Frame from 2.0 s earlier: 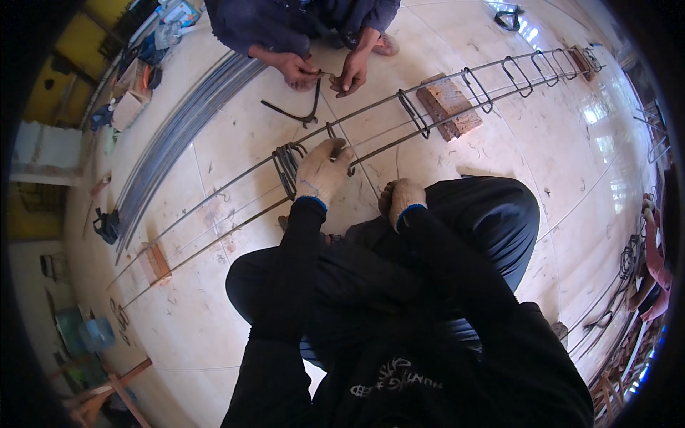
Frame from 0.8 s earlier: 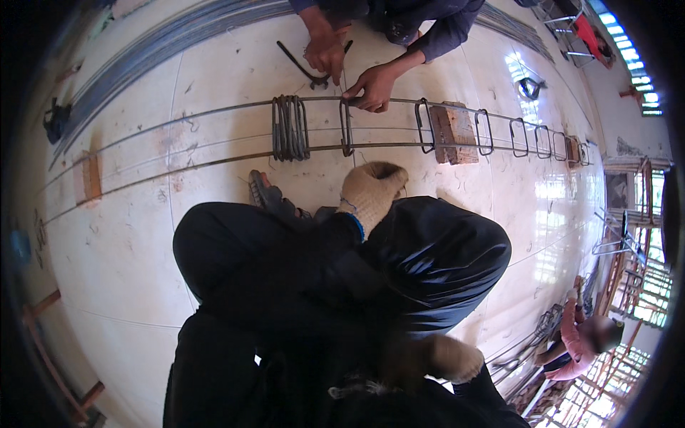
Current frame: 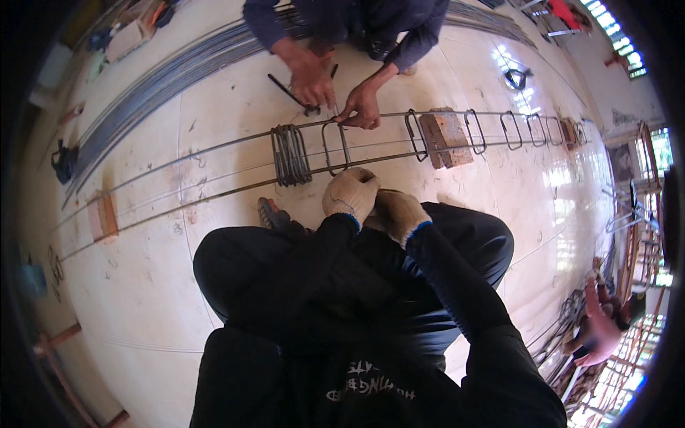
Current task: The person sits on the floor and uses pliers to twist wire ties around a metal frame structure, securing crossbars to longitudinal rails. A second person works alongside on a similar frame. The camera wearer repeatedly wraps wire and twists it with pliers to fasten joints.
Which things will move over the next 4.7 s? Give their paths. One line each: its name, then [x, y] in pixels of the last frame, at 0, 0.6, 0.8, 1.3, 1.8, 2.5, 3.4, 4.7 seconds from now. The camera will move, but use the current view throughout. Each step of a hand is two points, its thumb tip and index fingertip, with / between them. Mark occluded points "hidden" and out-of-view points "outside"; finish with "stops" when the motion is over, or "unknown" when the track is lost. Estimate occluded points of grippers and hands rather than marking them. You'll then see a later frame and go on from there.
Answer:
thin piece of tie wire: [373, 187] [346, 178] [361, 179] [344, 178] [339, 171] [335, 171] [341, 164] [334, 168]
left hand: [373, 177]/[369, 181] [347, 170]/[338, 168] [362, 178]/[356, 170] [349, 164]/[350, 147] [338, 169]/[339, 150] [341, 162]/[336, 156] [335, 166]/[335, 159] [328, 168]/[322, 161]
right hand: [369, 220]/[369, 203] [348, 185]/[340, 187] [357, 178]/[346, 179] [333, 188]/[332, 194] [338, 171]/[331, 170] [327, 191]/[326, 186] [336, 177]/[334, 171] [337, 176]/[338, 174]

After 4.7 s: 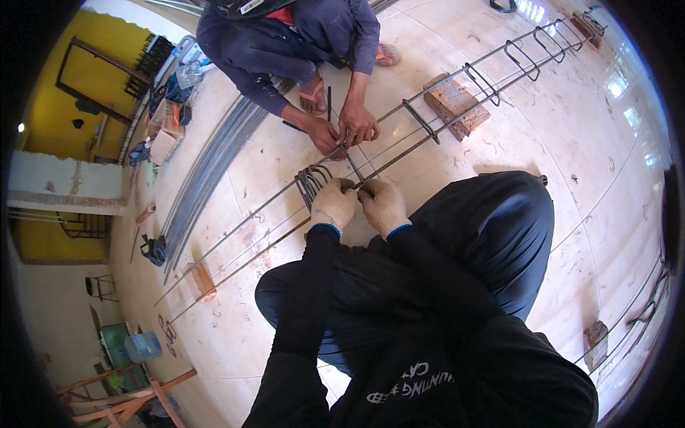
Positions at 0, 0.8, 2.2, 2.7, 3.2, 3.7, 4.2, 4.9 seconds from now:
thin piece of tie wire: [358, 187] [360, 188] [352, 191] [348, 190] [343, 186] [341, 188] [356, 203] [374, 203]
left hand: [352, 190]/[347, 185] [353, 171]/[351, 176] [345, 196]/[345, 195] [344, 186]/[331, 192] [328, 182]/[321, 181] [333, 184]/[328, 179] [340, 205]/[333, 188] [369, 198]/[369, 205]
right hand: [362, 194]/[364, 190] [362, 197]/[364, 199] [357, 202]/[356, 196] [350, 191]/[346, 187] [344, 189]/[339, 189] [347, 188]/[347, 195] [365, 193]/[361, 204] [379, 227]/[389, 230]

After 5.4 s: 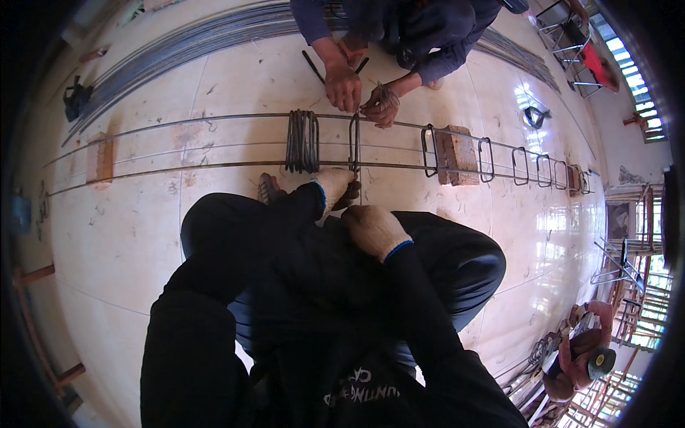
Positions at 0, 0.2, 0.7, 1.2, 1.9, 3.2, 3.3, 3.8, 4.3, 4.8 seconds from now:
thin piece of tie wire: [354, 187] [349, 184] [350, 173] hidden hidden [353, 167] [347, 165] [358, 165] [355, 164] [352, 163]
left hand: [355, 173]/[358, 180] [344, 181]/[343, 183] [335, 177]/[335, 177] [331, 169]/[324, 166] [316, 153]/[312, 153] [352, 177]/[348, 173] [351, 176]/[349, 171] [343, 167]/[342, 167] [371, 162]/[354, 159] [333, 159]/[328, 167]
right hand: [345, 217]/[351, 218] [358, 205]/[360, 197] [354, 166]/[357, 158] [347, 165]/[351, 167] [327, 154]/[329, 156] [350, 168]/[357, 170] [349, 163]/[359, 168] [375, 154]/[374, 158] [331, 186]/[333, 182] [351, 156]/[358, 144]

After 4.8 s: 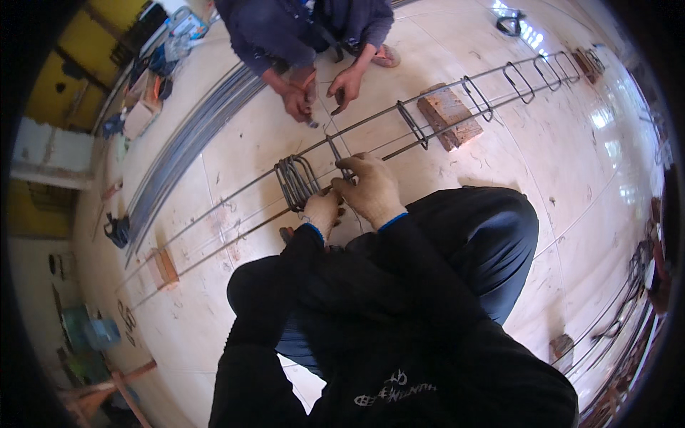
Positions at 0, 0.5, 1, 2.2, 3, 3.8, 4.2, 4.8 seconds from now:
black long-handled pincer pliers: [498, 187] [498, 187] hidden [524, 164] [369, 208] [384, 197] [372, 202] [366, 211]
thin piece of tie wire: [345, 184] [337, 196] [344, 183] [366, 197] [352, 190] [366, 186] [354, 190] [348, 185]
left hand: [336, 186]/[340, 193] [325, 175]/[328, 184] [319, 183]/[338, 179] [326, 173]/[325, 179] [399, 245]/[416, 256] [429, 235]/[441, 246] [423, 253]/[430, 255] [331, 186]/[330, 205]
right hand: [340, 179]/[342, 165] [340, 199]/[344, 196] [528, 163]/[524, 151] [545, 162]/[530, 157] [377, 234]/[373, 220] [377, 222]/[376, 209] [362, 213]/[371, 216] [364, 201]/[360, 205]

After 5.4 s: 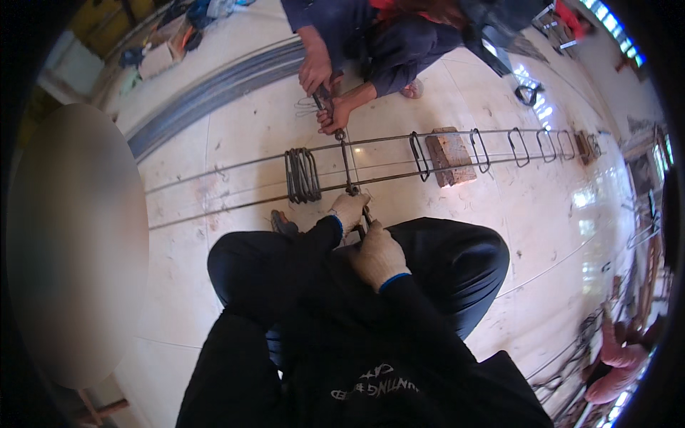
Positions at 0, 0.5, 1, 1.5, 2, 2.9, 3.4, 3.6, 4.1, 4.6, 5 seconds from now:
black long-handled pincer pliers: [363, 216] [375, 217] [383, 215] [373, 212] [377, 210] [381, 206] [382, 207] [380, 205] [385, 211] [378, 208] [385, 208]
left hand: [369, 196]/[365, 209] [368, 187]/[382, 199] [382, 191]/[393, 206] [388, 206]/[391, 221] [386, 199]/[398, 216] [386, 189]/[405, 208] [379, 190]/[398, 209] [392, 194]/[404, 203] [380, 191]/[397, 213] [394, 199]/[407, 208] [396, 196]/[412, 210]
right hand: [352, 245]/[370, 240] [377, 248]/[382, 237] [375, 249]/[397, 238] [373, 256]/[379, 250] [383, 246]/[387, 238] [386, 250]/[393, 235] [387, 246]/[400, 237] [374, 244]/[386, 246] [395, 248]/[408, 233] [384, 239]/[389, 220] [398, 234]/[406, 216]

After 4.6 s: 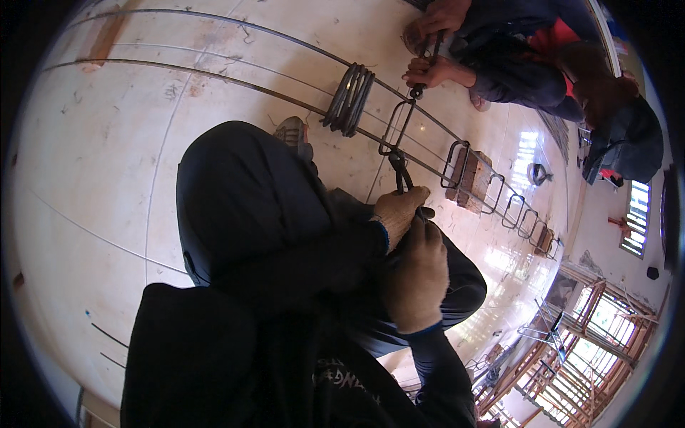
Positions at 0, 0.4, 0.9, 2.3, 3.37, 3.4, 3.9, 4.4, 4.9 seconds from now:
black long-handled pincer pliers: [407, 190] [407, 191] [400, 189] [405, 189] [393, 195] [395, 196] [399, 193] stops
left hand: [423, 190]/[423, 204] [425, 189]/[423, 207] [418, 177]/[417, 194] [420, 181]/[419, 194] [412, 186]/[407, 193] [410, 185]/[405, 192] [410, 179]/[406, 186] [410, 181]/[406, 185] [418, 178]/[414, 195]
right hand: [406, 232]/[421, 216] [407, 226]/[425, 214] [385, 233]/[391, 225] [399, 231]/[415, 210] [384, 241]/[386, 233] [384, 238]/[392, 230] [402, 241]/[399, 241] [388, 234]/[410, 225] [397, 231]/[400, 229]

